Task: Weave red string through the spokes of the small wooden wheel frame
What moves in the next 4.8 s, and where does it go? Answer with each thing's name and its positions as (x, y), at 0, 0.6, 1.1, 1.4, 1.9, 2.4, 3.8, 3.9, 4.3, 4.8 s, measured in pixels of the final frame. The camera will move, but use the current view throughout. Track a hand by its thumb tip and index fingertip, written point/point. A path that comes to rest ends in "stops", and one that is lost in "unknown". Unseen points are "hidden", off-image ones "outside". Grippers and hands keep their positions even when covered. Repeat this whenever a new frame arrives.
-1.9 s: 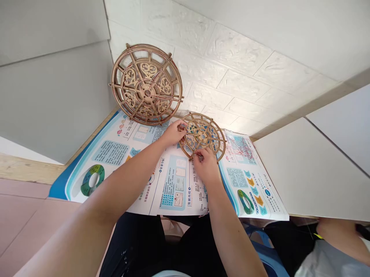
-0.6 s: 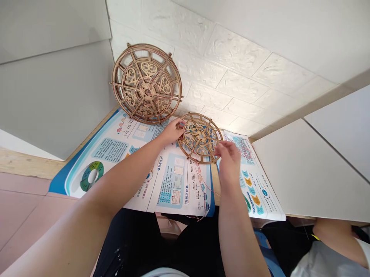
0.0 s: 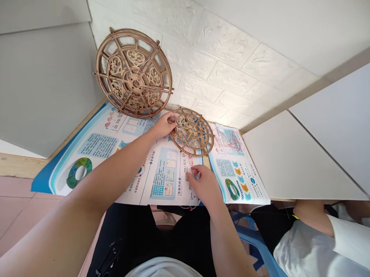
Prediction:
red string: (191, 178) (205, 164) (205, 162) (207, 160) (216, 168) (227, 160) (212, 162) stops
right hand: (190, 172)/(191, 171) (205, 149)/(204, 148) (205, 149)/(206, 148) (207, 146)/(208, 145) (218, 159)/(219, 158) (235, 148)/(226, 138) (206, 147)/(204, 147) stops

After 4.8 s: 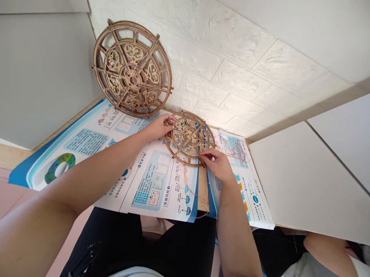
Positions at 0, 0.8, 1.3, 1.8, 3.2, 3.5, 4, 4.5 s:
red string: (206, 172) (206, 172) (206, 172) (206, 172) (205, 173) (206, 173) (205, 185) (210, 168)
right hand: (202, 155)/(200, 155) (204, 158)/(200, 154) (203, 156)/(200, 154) (204, 156)/(199, 154) (201, 154)/(202, 153) (207, 157)/(213, 164) (202, 189)/(213, 191) (209, 153)/(211, 155)

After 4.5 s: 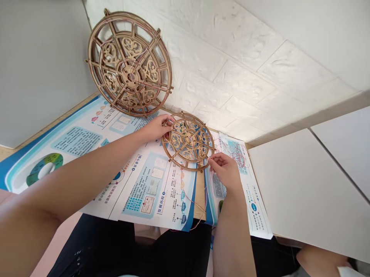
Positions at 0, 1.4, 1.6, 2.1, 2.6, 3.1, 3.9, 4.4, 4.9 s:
red string: (209, 173) (213, 170) (212, 165) (219, 165) (217, 171) (216, 171) (220, 168) (221, 178) (217, 168)
left hand: (173, 128)/(175, 123) (171, 129)/(174, 123) (173, 128)/(174, 123) (175, 126)/(175, 120) (178, 128)/(176, 121) (180, 129)/(176, 122) (179, 127)/(176, 121) (179, 128)/(176, 121) (180, 128)/(176, 115)
right hand: (207, 158)/(209, 159) (209, 149)/(210, 148) (208, 148)/(208, 147) (212, 144)/(210, 145) (210, 144)/(210, 144) (210, 146)/(209, 144) (220, 151)/(226, 156) (215, 164)/(222, 167) (223, 140)/(222, 142)

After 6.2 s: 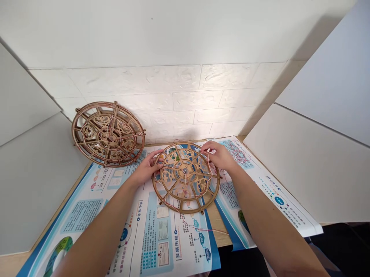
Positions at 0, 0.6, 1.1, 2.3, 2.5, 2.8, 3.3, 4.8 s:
small wooden wheel frame: (186, 175) (187, 174) (186, 175) (184, 175) (183, 174) (183, 171) (183, 166) (185, 166)
red string: (209, 165) (208, 163) (206, 160) (217, 142) (234, 136) (239, 145) (243, 153) (243, 153)
right hand: (202, 151)/(200, 152) (200, 154)/(198, 155) (198, 154)/(195, 147) (213, 140)/(220, 127) (222, 140)/(238, 128) (214, 145)/(228, 135) (209, 149)/(220, 139) (214, 148)/(218, 140)

